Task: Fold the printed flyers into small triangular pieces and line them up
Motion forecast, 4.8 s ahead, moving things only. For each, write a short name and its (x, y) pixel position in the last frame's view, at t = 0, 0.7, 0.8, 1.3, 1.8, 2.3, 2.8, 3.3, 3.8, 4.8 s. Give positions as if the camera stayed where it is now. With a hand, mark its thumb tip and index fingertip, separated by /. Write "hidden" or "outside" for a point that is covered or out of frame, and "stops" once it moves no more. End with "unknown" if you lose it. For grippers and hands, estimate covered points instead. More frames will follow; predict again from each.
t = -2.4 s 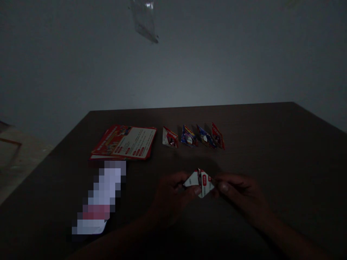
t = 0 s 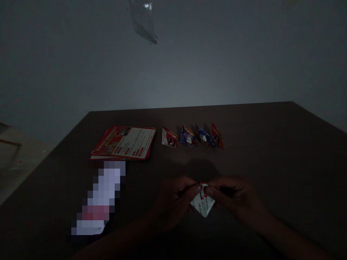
red and white folded flyer: (203, 200) (205, 204) (205, 204) (204, 197) (201, 187) (199, 176) (198, 172) (197, 173) (195, 177) (193, 178)
left hand: (198, 187)/(200, 195) (199, 189)/(202, 199) (199, 188)/(201, 198) (191, 181)/(196, 184) (181, 174)/(185, 177) (175, 169)/(178, 170) (170, 166)/(173, 169) (174, 166)/(174, 171) (174, 171)/(175, 175) (185, 187)/(187, 182)
right hand: (205, 192)/(204, 198) (206, 191)/(204, 194) (206, 190)/(205, 193) (212, 183)/(210, 186) (217, 176)/(215, 178) (222, 172)/(221, 173) (225, 171)/(223, 171) (218, 166)/(221, 171) (216, 171)/(216, 172) (212, 181)/(205, 175)

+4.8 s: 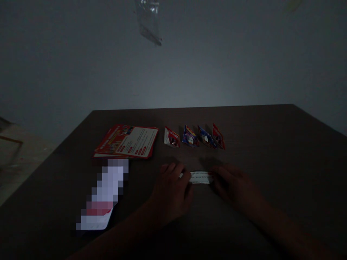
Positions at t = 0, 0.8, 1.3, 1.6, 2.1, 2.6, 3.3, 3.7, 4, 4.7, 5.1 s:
red and white folded flyer: (197, 177) (207, 187) (210, 192) (210, 194) (210, 194) (209, 190) (208, 188) (208, 186) (207, 187) (210, 190) (210, 192)
left hand: (190, 185)/(191, 181) (200, 190)/(203, 189) (208, 198)/(207, 193) (210, 199)/(211, 193) (210, 199)/(212, 194) (205, 194)/(208, 191) (203, 190)/(206, 189) (201, 188)/(202, 187) (203, 190)/(203, 189) (209, 193)/(212, 192) (208, 194)/(211, 195)
right hand: (215, 180)/(208, 175) (212, 191)/(206, 189) (213, 196)/(213, 202) (212, 197)/(212, 201) (212, 196)/(213, 202) (216, 196)/(212, 193) (220, 190)/(215, 191) (220, 187)/(213, 187) (221, 187)/(213, 184) (217, 195)/(210, 194) (217, 195)/(211, 196)

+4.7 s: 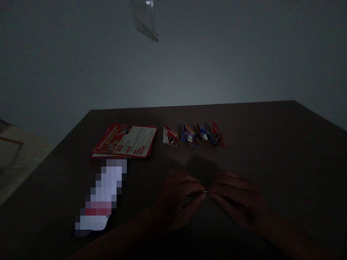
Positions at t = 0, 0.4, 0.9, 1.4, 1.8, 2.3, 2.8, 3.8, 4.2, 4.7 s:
left hand: (204, 195)/(207, 193) (203, 196)/(207, 197) (203, 196)/(207, 196) (203, 197)/(206, 197) (204, 199)/(208, 198) (205, 197)/(207, 198) (204, 198)/(211, 199) (204, 194)/(205, 195) (203, 194)/(204, 194) (203, 198)/(202, 189)
right hand: (213, 197)/(206, 196) (213, 197)/(207, 198) (213, 196)/(208, 197) (213, 196)/(209, 198) (212, 197)/(206, 198) (213, 196)/(209, 198) (213, 195)/(208, 199) (212, 194)/(205, 192) (213, 191)/(206, 190) (211, 194)/(207, 186)

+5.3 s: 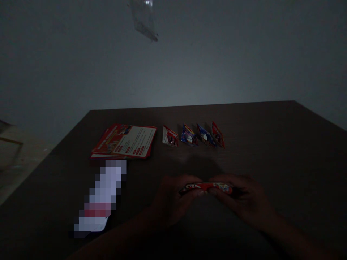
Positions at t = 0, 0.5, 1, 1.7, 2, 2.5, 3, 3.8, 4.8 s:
left hand: (200, 192)/(203, 184) (197, 186)/(201, 180) (195, 184)/(203, 184) (195, 186)/(203, 185) (193, 184)/(197, 187) (196, 187)/(195, 190) (202, 196)/(199, 181) (201, 188)/(207, 188) (208, 211)/(202, 191)
right hand: (212, 190)/(208, 188) (215, 184)/(209, 185) (215, 184)/(209, 186) (215, 185)/(210, 186) (217, 186)/(211, 186) (215, 187)/(210, 185) (212, 190)/(210, 185) (213, 192)/(214, 171) (215, 198)/(219, 155)

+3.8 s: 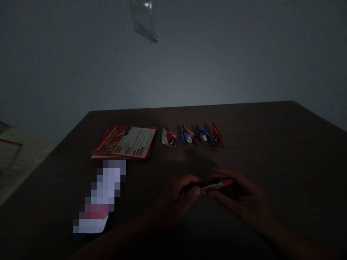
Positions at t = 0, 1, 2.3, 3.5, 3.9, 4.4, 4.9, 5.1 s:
red and white folded flyer: (209, 187) (208, 187) (201, 191) (203, 185) (206, 184) (207, 187) (209, 191) (210, 192)
left hand: (200, 189)/(206, 189) (208, 212)/(202, 192) (206, 209)/(198, 178) (197, 189)/(195, 187) (200, 190)/(210, 186) (206, 201)/(216, 193) (209, 203)/(219, 195) (209, 205)/(217, 195)
right hand: (212, 193)/(214, 172) (214, 198)/(218, 156) (214, 206)/(213, 153) (208, 194)/(207, 180) (212, 191)/(210, 178) (211, 196)/(202, 187) (215, 194)/(204, 193) (216, 196)/(206, 194)

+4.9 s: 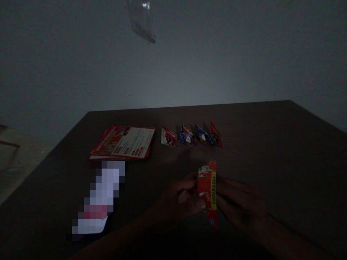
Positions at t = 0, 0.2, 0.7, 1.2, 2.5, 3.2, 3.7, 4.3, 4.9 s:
red and white folded flyer: (208, 191) (208, 192) (190, 178) (193, 188) (201, 190) (191, 170) (199, 161) (238, 134) (236, 138)
left hand: (207, 203)/(217, 195) (208, 205)/(215, 195) (179, 166)/(198, 166) (183, 167)/(203, 175) (194, 179)/(200, 188) (183, 167)/(190, 168) (186, 171)/(191, 171) (199, 191)/(201, 185) (199, 195)/(201, 186)
right hand: (213, 194)/(203, 193) (215, 195)/(205, 194) (208, 193)/(203, 184) (201, 188)/(202, 201) (208, 192)/(203, 186) (201, 207)/(202, 197) (213, 187)/(212, 188) (246, 152)/(243, 150) (243, 151)/(240, 147)

